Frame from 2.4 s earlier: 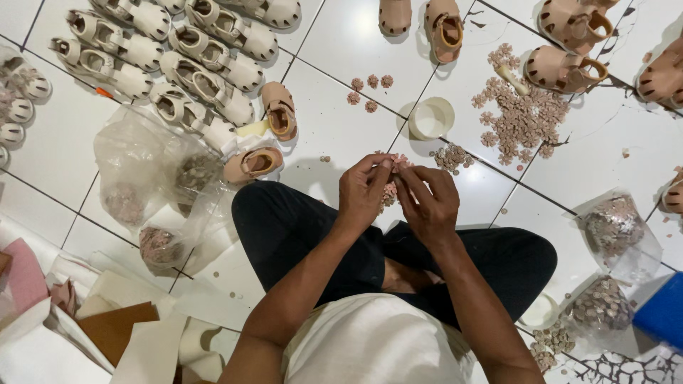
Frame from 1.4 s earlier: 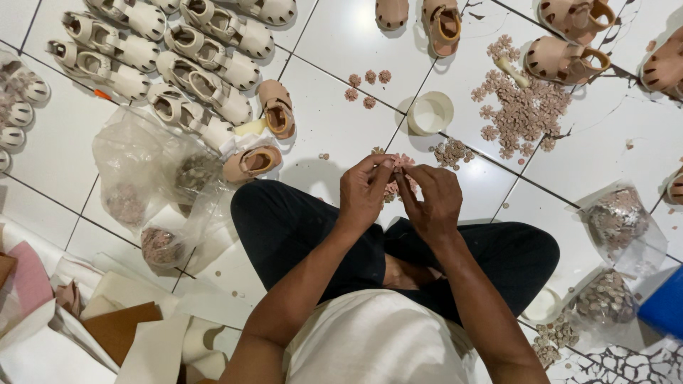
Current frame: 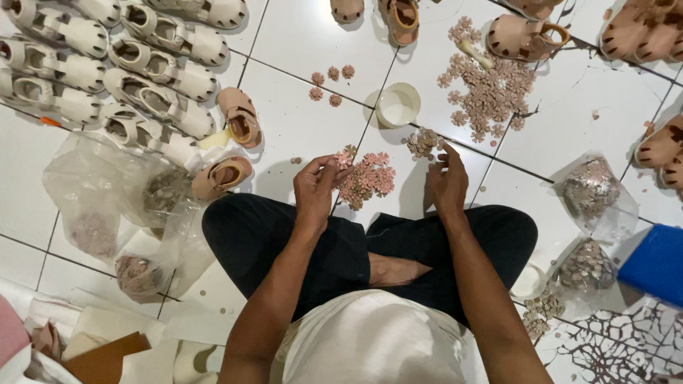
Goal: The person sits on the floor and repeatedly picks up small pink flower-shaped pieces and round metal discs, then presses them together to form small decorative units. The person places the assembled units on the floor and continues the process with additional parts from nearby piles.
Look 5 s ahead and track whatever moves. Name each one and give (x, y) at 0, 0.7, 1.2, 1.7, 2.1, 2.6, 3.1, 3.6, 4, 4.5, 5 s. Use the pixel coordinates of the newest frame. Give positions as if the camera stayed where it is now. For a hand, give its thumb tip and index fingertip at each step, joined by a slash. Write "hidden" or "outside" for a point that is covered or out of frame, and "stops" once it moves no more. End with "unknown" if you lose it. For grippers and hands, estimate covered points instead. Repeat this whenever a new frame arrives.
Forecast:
pink flower-shaped piece: (344, 159) (348, 160) (360, 162) (378, 163) (381, 165) (379, 166) (380, 166) (383, 169) (382, 171) (377, 171) (353, 152)
small metallic flower centre: hidden (439, 146) (434, 155) (384, 167) (382, 167) (382, 167) (382, 167) (384, 170) hidden hidden hidden
left hand: (335, 160)/(342, 162) (340, 160)/(349, 160) (355, 161)/(363, 160) (369, 165)/(379, 160) (371, 167)/(382, 159) (374, 170)/(385, 165) (370, 167)/(383, 161) (371, 170)/(382, 164) (381, 180)/(382, 168) (380, 177)/(376, 163) (350, 143)/(353, 143)
right hand: (431, 161)/(446, 138) (431, 149)/(443, 127) (443, 150)/(450, 140) (388, 171)/(408, 145) (394, 173)/(413, 152) (385, 174)/(404, 152) (401, 184)/(415, 161) (407, 177)/(424, 153) (390, 170)/(410, 138) (385, 171)/(404, 138) (400, 160)/(418, 130)

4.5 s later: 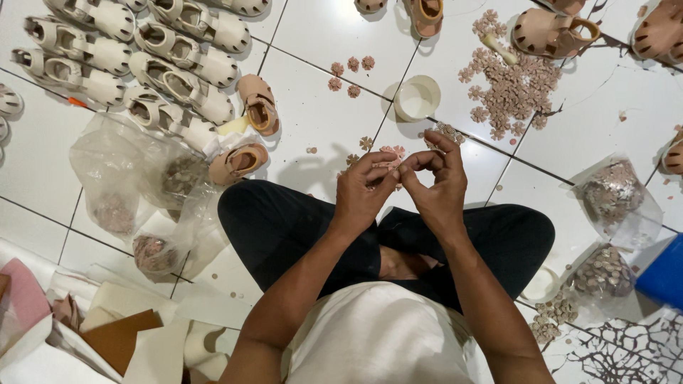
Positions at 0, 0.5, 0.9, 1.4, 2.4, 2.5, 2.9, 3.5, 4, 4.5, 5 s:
pink flower-shaped piece: (395, 167) (371, 148) (334, 104) (332, 106) (331, 105) (328, 105) (327, 106) (333, 106) stops
left hand: (397, 174)/(394, 159) (368, 138)/(371, 138) (330, 93)/(329, 90) (327, 107)/(324, 69) (324, 107)/(305, 67) (329, 101)/(310, 62) (329, 103)/(311, 66) (320, 112)/(313, 72) (323, 113)/(316, 72) (323, 106)/(307, 76) (362, 124)/(360, 126)
right hand: (403, 167)/(425, 135) (418, 157)/(438, 127) (457, 174)/(474, 152) (443, 177)/(459, 155) (328, 99)/(337, 56) (327, 99)/(334, 56) (327, 101)/(331, 60) (340, 103)/(353, 62) (341, 101)/(350, 55) (350, 107)/(362, 69) (419, 176)/(433, 146)

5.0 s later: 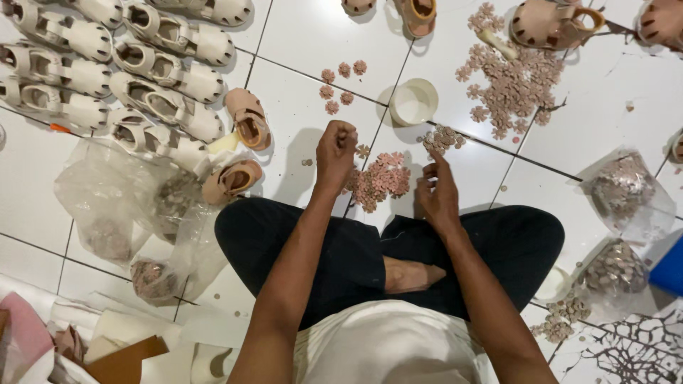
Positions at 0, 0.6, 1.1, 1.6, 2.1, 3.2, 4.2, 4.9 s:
pink flower-shaped piece: hidden hidden (352, 173) (388, 166) (361, 154) (387, 147) (397, 148) (398, 154)
left hand: (358, 127)/(356, 128) (363, 158)/(363, 161) (358, 158)/(353, 150) (389, 167)/(385, 156) (359, 151)/(361, 146) (381, 144)/(388, 138) (385, 151)/(391, 147) (389, 155)/(398, 148)
right hand: (421, 177)/(434, 145) (435, 151)/(463, 121) (390, 151)/(394, 122) (399, 162)/(410, 132) (385, 114)/(404, 93) (400, 147)/(411, 119) (392, 164)/(397, 152) (399, 173)/(402, 156)

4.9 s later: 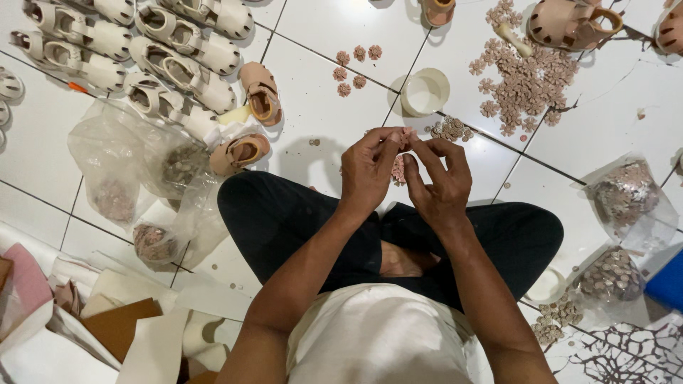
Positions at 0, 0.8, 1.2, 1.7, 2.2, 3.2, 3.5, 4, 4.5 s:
pink flower-shaped piece: (407, 135) (390, 136) (396, 137) (409, 137) (411, 138) (413, 142) (410, 146) (397, 138) (328, 82)
small metallic flower centre: hidden (467, 135) (466, 136) (413, 139) (411, 139) hidden hidden (397, 137) hidden
left hand: (398, 135)/(407, 131) (380, 131)/(390, 134) (387, 131)/(397, 133) (400, 134)/(408, 133) (403, 137)/(413, 136) (401, 142)/(412, 137) (397, 145)/(408, 140) (388, 132)/(399, 129) (326, 65)/(329, 71)
right hand: (405, 155)/(410, 137) (463, 131)/(485, 110) (462, 134)/(486, 118) (415, 143)/(441, 115) (409, 148)/(438, 122) (421, 162)/(428, 142) (417, 166)/(422, 144) (445, 165)/(463, 140) (448, 180)/(469, 157)

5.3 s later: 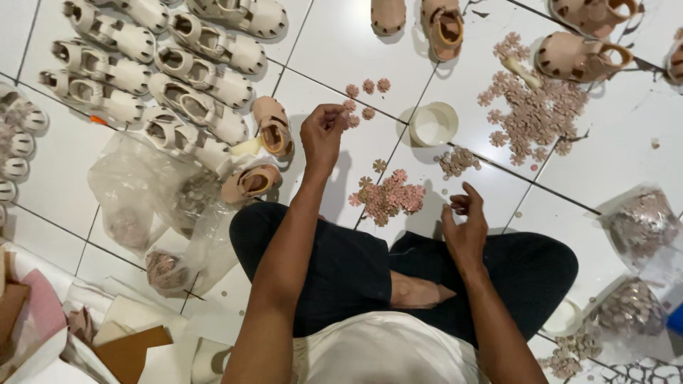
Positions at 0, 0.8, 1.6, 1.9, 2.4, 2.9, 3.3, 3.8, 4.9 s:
pink flower-shaped piece: hidden (401, 182) (416, 190) (415, 194) (393, 177) (381, 170) (384, 168) (384, 167) (408, 166)
left hand: (347, 108)/(347, 105) (401, 190)/(404, 170) (413, 188)/(415, 182) (420, 195)/(421, 189) (392, 176)/(394, 175) (374, 167)/(379, 168) (376, 163)/(383, 165) (375, 162)/(381, 163) (398, 166)/(406, 164)
right hand: (445, 203)/(465, 179) (412, 186)/(421, 163) (418, 193)/(435, 165) (418, 199)/(437, 167) (414, 147)/(433, 120) (408, 141)/(428, 122) (415, 143)/(430, 120) (410, 140)/(428, 122) (406, 181)/(410, 170)

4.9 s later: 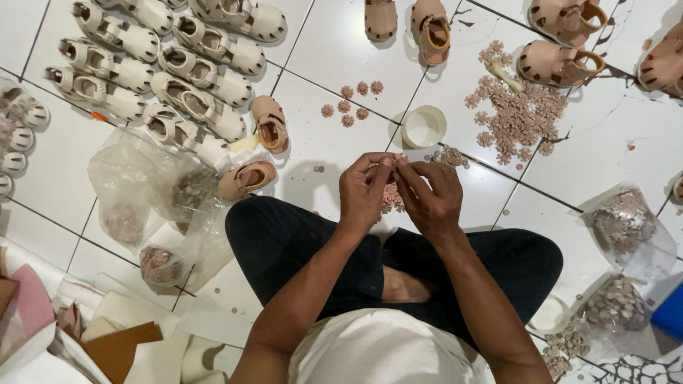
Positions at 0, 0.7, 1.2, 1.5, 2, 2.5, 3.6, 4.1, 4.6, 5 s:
pink flower-shaped piece: (399, 159) (394, 165) (385, 170) (384, 170) (395, 175) (407, 181) (408, 187) (409, 185) (398, 178) (354, 140)
small metallic flower centre: hidden hidden hidden (437, 179) (436, 187) (414, 183) (409, 188) (403, 182) (398, 178) hidden
left hand: (390, 160)/(397, 158) (384, 159)/(392, 159) (374, 165)/(382, 166) (375, 166)/(382, 167) (386, 172)/(393, 173) (397, 177)/(405, 176) (399, 182)/(409, 178) (400, 184)/(409, 181) (388, 174)/(397, 172) (358, 128)/(360, 132)
right hand: (397, 173)/(400, 161) (420, 188)/(444, 173) (434, 189)/(448, 164) (431, 189)/(436, 166) (442, 193)/(459, 174) (420, 186)/(446, 161) (416, 200)/(434, 182) (409, 209)/(423, 189) (431, 212)/(451, 187) (435, 207)/(451, 186)

